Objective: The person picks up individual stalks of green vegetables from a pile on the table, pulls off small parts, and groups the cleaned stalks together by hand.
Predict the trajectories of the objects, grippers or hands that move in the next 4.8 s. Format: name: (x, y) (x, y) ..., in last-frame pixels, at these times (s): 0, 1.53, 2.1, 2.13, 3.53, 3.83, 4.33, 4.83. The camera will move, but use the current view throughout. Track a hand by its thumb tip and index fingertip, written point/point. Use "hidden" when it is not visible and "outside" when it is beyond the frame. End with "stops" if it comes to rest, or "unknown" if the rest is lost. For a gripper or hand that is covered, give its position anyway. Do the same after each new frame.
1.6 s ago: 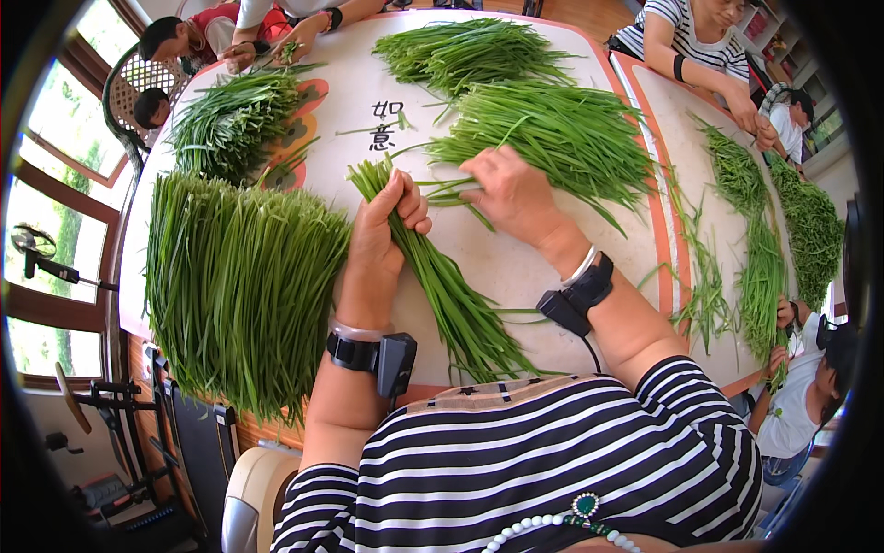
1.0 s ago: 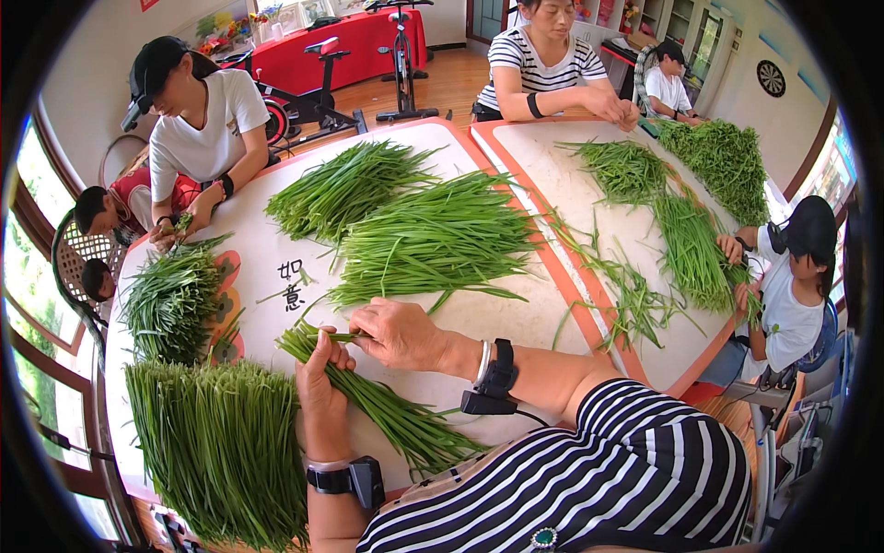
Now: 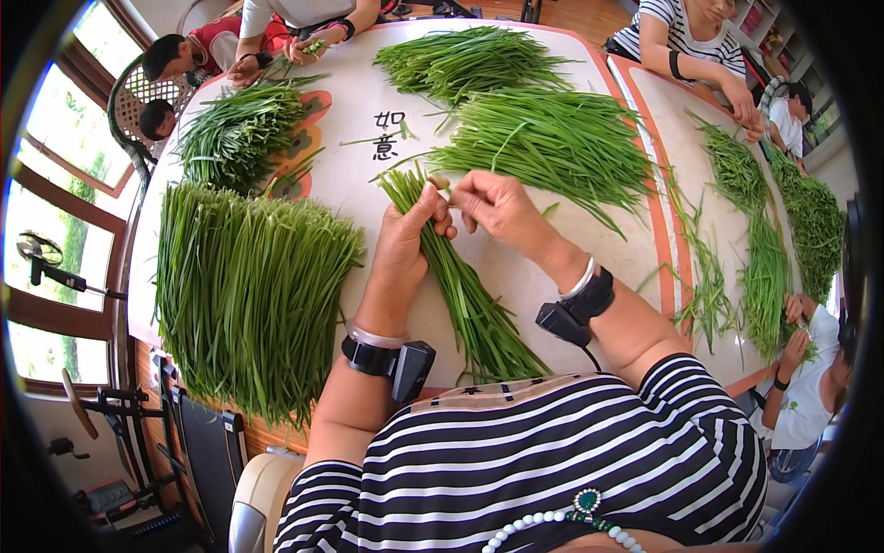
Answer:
bunch of green chives: (456, 281) (452, 279) (451, 278) (453, 277) (457, 279) (454, 275) (455, 276) (449, 264)
right hand: (456, 194)/(458, 203) (496, 173)/(494, 166) (466, 194)/(470, 192) (472, 190)/(477, 187) (468, 185)/(469, 173) (477, 193)/(480, 189) (456, 201)/(454, 185) (473, 191)/(472, 178)

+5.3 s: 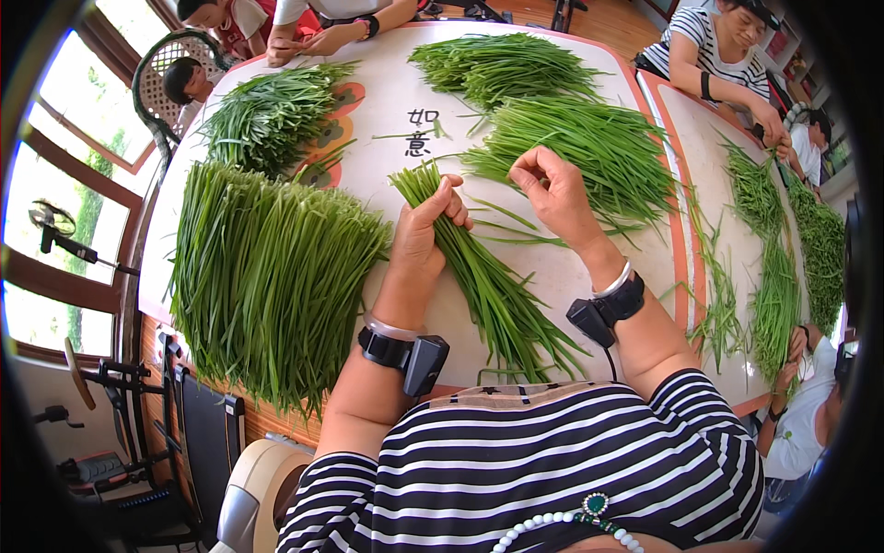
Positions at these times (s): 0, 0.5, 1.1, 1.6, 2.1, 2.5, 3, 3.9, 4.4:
bunch of green chives: (472, 268) (481, 270) (478, 268) (481, 274) (461, 255) (433, 387) (486, 362) (497, 313) (485, 294)
single green chive stalk: hidden hidden hidden hidden (556, 240) (532, 238) (554, 254) (550, 167) (500, 223)
left hand: (446, 178)/(458, 182) (465, 188)/(473, 182) (451, 185)/(462, 193) (464, 188)/(476, 181) (374, 154)/(398, 164) (283, 236)/(308, 260) (461, 263)/(471, 260) (488, 210)/(501, 209) (455, 193)/(471, 181)
right hand: (513, 173)/(518, 173) (499, 201)/(501, 196) (505, 188)/(508, 182) (509, 187)/(511, 185) (556, 160)/(557, 161) (542, 232)/(544, 226) (546, 242)/(550, 240) (562, 183)/(554, 165) (517, 233)/(519, 237)

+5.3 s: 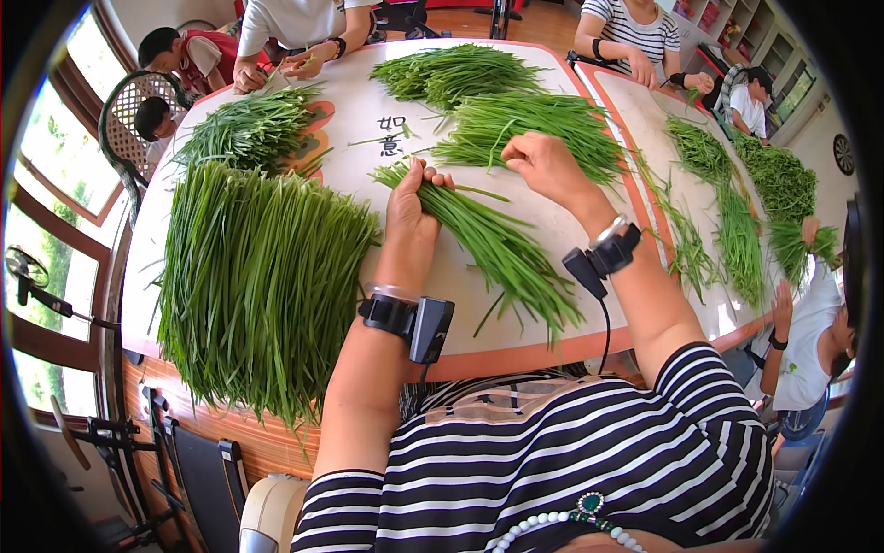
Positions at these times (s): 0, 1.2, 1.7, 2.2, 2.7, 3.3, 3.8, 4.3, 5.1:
bunch of green chives: (481, 238) (472, 250) stops
left hand: (412, 158)/(422, 164) (417, 166)/(423, 174) (427, 168)/(436, 167) (437, 168)/(445, 165) (441, 172)/(446, 172) (445, 173)/(448, 171) (417, 163)/(428, 175) (424, 165)/(433, 177) (436, 170)/(442, 167)
right hand: (511, 162)/(507, 158) (502, 163)/(508, 164) (495, 156)/(500, 155) (521, 155)/(524, 156) (479, 176)/(482, 173) (474, 158)/(478, 152) (499, 189)/(504, 187) (484, 157)/(487, 155) (476, 174)/(478, 164)

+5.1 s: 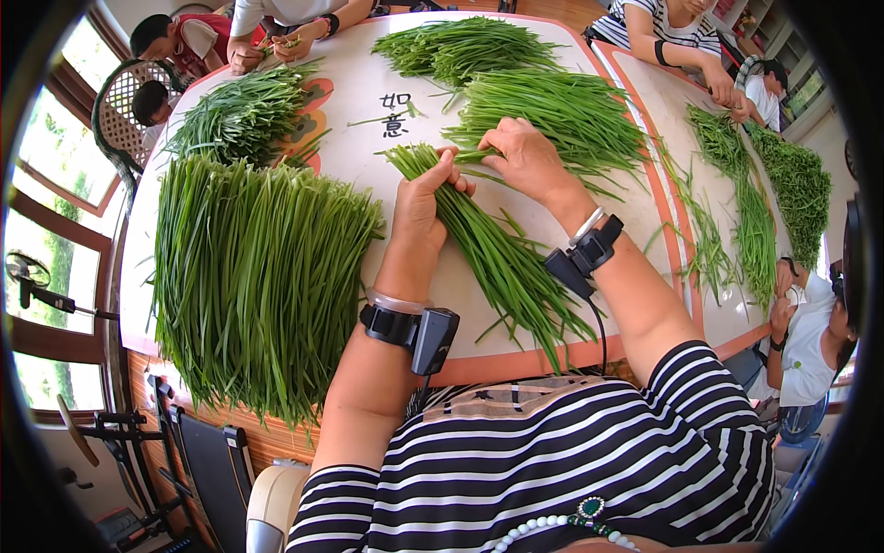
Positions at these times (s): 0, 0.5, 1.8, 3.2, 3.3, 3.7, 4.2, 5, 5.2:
bunch of green chives: (483, 243) (485, 242) (479, 239) (471, 244) (472, 244) (453, 246) (460, 251) (464, 247) (464, 243)
left hand: (447, 152)/(454, 148) (457, 155)/(456, 152) (446, 154)/(439, 145) (448, 159)/(445, 149) (449, 160)/(446, 150) (388, 142)/(402, 148) (434, 153)/(446, 152) stops
right hand: (490, 157)/(493, 146) (494, 118)/(500, 110) (473, 155)/(476, 152) (472, 147)/(477, 153) (469, 150)/(474, 156) (511, 157)/(512, 166) (498, 156)/(507, 154) (478, 170)/(478, 166) (499, 151)/(501, 142)

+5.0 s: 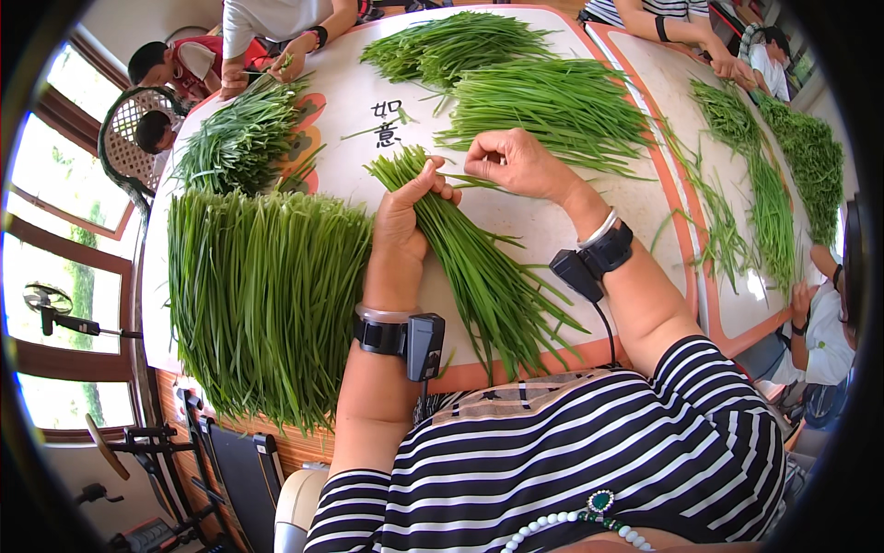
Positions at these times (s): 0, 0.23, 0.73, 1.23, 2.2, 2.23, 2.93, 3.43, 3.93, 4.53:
left hand: (427, 163)/(436, 161) (427, 158)/(438, 163) (430, 160)/(438, 153) (429, 157)/(438, 161) (425, 159)/(432, 156) (425, 159)/(431, 156) (436, 162)/(438, 154) (408, 162)/(423, 158) (429, 158)/(444, 158) (425, 159)/(433, 158)
right hand: (473, 172)/(473, 167) (495, 149)/(497, 140) (494, 132)/(497, 129) (493, 152)/(500, 147) (480, 158)/(475, 151) (480, 158)/(474, 150) (470, 177)/(463, 165) (526, 129)/(523, 132) (493, 185)/(488, 184) (498, 149)/(501, 144)

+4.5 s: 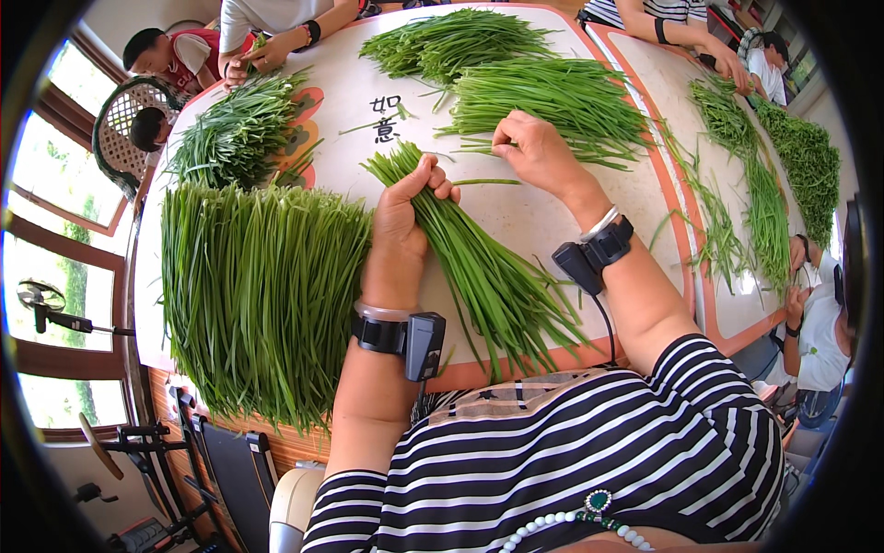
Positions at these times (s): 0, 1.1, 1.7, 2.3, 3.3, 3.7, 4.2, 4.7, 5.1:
left hand: (423, 156)/(432, 155) (430, 156)/(438, 149) (436, 157)/(444, 161) (436, 157)/(442, 169) (421, 152)/(432, 162) (433, 156)/(438, 160) (439, 158)/(446, 152) (446, 160)/(456, 161) (439, 160)/(444, 158)
right hand: (497, 147)/(500, 142) (479, 158)/(483, 152) (462, 170)/(453, 156) (503, 128)/(501, 121) (493, 147)/(498, 149) (501, 123)/(502, 123) (495, 125)/(498, 122) (507, 132)/(506, 126) (504, 128)/(509, 126)

